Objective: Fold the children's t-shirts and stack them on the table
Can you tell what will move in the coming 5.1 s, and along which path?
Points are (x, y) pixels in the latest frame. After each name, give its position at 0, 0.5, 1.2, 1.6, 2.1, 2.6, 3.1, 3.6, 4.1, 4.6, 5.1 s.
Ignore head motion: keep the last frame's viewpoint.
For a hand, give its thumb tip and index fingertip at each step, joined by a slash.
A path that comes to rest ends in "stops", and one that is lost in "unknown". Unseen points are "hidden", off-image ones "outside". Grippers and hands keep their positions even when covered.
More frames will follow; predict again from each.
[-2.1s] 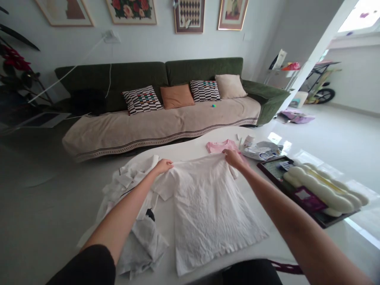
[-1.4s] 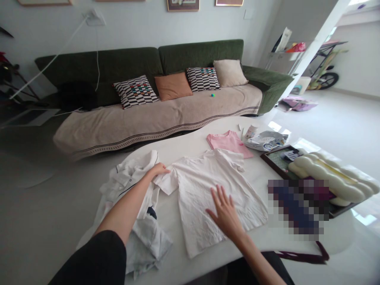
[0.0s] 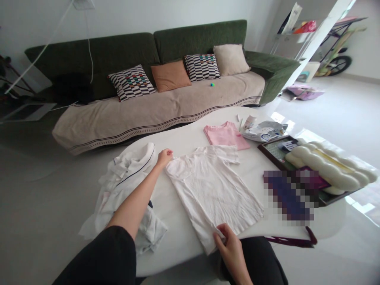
white t-shirt with colorful print: (214, 192) (213, 193) (216, 193) (216, 195) (215, 195) (215, 197) (216, 196) (217, 201) (207, 202) stops
left hand: (173, 157)/(173, 154) (168, 167)/(165, 164) (189, 179)/(189, 167) (187, 172)/(188, 164) (178, 164)/(179, 158) (173, 164)/(175, 157) (196, 178)/(196, 167) (226, 152)/(230, 147) (195, 156)/(195, 154) (190, 163)/(188, 161) (190, 158)/(189, 158)
right hand: (214, 234)/(215, 233) (222, 237)/(220, 231) (197, 239)/(196, 222) (205, 229)/(198, 222) (211, 234)/(209, 228) (212, 250)/(214, 249) (210, 264)/(204, 243) (256, 213)/(260, 211) (250, 231)/(241, 218) (245, 236)/(231, 219) (237, 237)/(229, 219)

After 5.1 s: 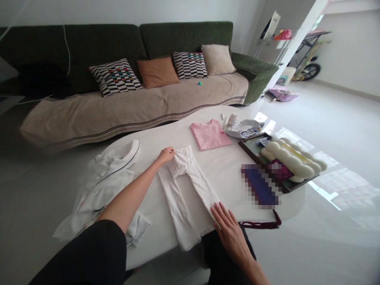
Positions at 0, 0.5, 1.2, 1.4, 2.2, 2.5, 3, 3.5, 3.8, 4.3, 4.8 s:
white t-shirt with colorful print: (188, 194) (184, 192) (181, 195) (180, 203) (173, 220) (160, 209) (171, 177) (169, 181) (169, 188) (169, 190) (148, 192)
left hand: (175, 154)/(174, 154) (191, 163)/(190, 153) (192, 163)/(188, 150) (186, 171)/(180, 159) (166, 259)/(184, 237) (163, 220)/(171, 218) (160, 170)/(160, 167) (161, 193)/(160, 195) (160, 198)/(160, 199) (158, 195)/(159, 194) (161, 186)/(172, 192)
right hand: (215, 224)/(209, 209) (210, 212)/(203, 198) (199, 217)/(198, 199) (198, 220)/(198, 202) (218, 236)/(206, 232) (203, 200)/(198, 203) (188, 162)/(186, 160) (199, 187)/(201, 191) (200, 188)/(201, 192) (168, 196)/(170, 181) (165, 192)/(169, 175)

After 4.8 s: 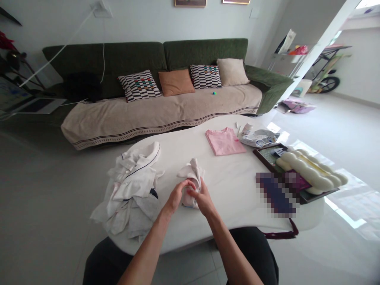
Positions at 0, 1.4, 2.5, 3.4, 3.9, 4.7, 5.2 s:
white t-shirt with colorful print: (193, 180) (233, 151) (226, 138) (226, 147) stops
white number 7 jersey with dark collar: (137, 169) (137, 169) (137, 169) (138, 174) (179, 186) (184, 178) (199, 159)
left hand: (188, 182)/(196, 189) (215, 157)/(207, 144) (218, 159)/(216, 152) (131, 175)/(131, 176) (195, 206)/(198, 202) (158, 193)/(154, 183) (198, 176)/(176, 163)
right hand: (190, 189)/(192, 175) (240, 161)/(237, 151) (222, 150)/(222, 143) (204, 224)/(200, 213) (198, 213)/(201, 200) (211, 171)/(203, 164) (209, 144)/(206, 147)

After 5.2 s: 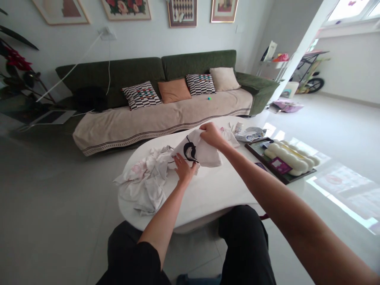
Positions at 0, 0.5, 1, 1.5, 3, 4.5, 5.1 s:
white number 7 jersey with dark collar: (197, 150) (210, 123) (220, 138) (214, 161) (215, 171) (210, 175) (208, 172)
left hand: (197, 163)/(179, 154) (189, 139)/(187, 133) (167, 120)/(165, 121) (175, 141)/(171, 151) (179, 172)/(182, 175) (181, 179)/(179, 176) (197, 189)/(197, 178)
right hand: (203, 133)/(201, 136) (220, 91)/(219, 96) (270, 94)/(275, 92) (237, 100)/(245, 98) (241, 189)/(239, 190) (243, 185)/(244, 184) (228, 192)/(223, 183)

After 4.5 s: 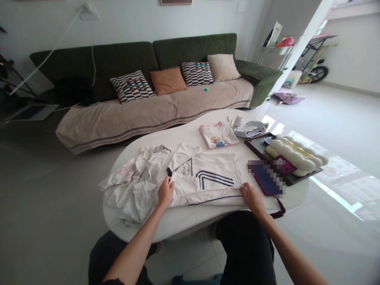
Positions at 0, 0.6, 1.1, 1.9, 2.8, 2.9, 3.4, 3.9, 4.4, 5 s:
white number 7 jersey with dark collar: (205, 178) (202, 177) (204, 181) (206, 184) (206, 183) (207, 182) (210, 178) (223, 201) (212, 175) (209, 176)
left hand: (172, 182)/(171, 178) (191, 194)/(191, 181) (183, 149)/(182, 146) (177, 189)/(187, 184) (194, 179)/(191, 166) (194, 177)/(192, 165) (205, 176)/(205, 165) (225, 255)/(234, 235) (193, 167)/(199, 172) (191, 166)/(185, 161)
right hand: (242, 188)/(242, 186) (225, 197)/(219, 186) (227, 154)/(222, 149) (237, 174)/(229, 169) (222, 174)/(225, 164) (229, 173)/(231, 164) (241, 178)/(240, 178) (262, 216)/(255, 216) (224, 161)/(223, 163) (217, 160)/(220, 152)

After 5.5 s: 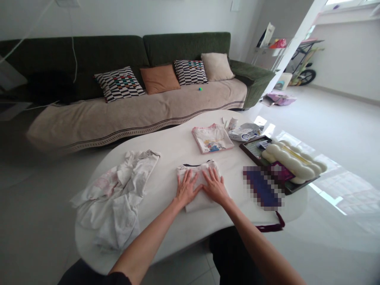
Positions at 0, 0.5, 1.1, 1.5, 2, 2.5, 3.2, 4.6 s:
white number 7 jersey with dark collar: (202, 184) (204, 185) (195, 197) (202, 198) (202, 198) (203, 198) (204, 194) (212, 136)
left hand: (200, 186)/(197, 172) (187, 176)/(183, 172) (153, 181)/(156, 181) (182, 185)/(180, 185) (180, 180)/(179, 185) (183, 186)/(178, 186) (189, 197)/(191, 196) (216, 142)/(209, 130)
right hand: (203, 185)/(203, 171) (190, 192)/(198, 177) (208, 188)/(201, 187) (218, 183)/(219, 180) (217, 176)/(217, 178) (220, 182)/(223, 182) (222, 196)/(219, 192) (214, 136)/(215, 128)

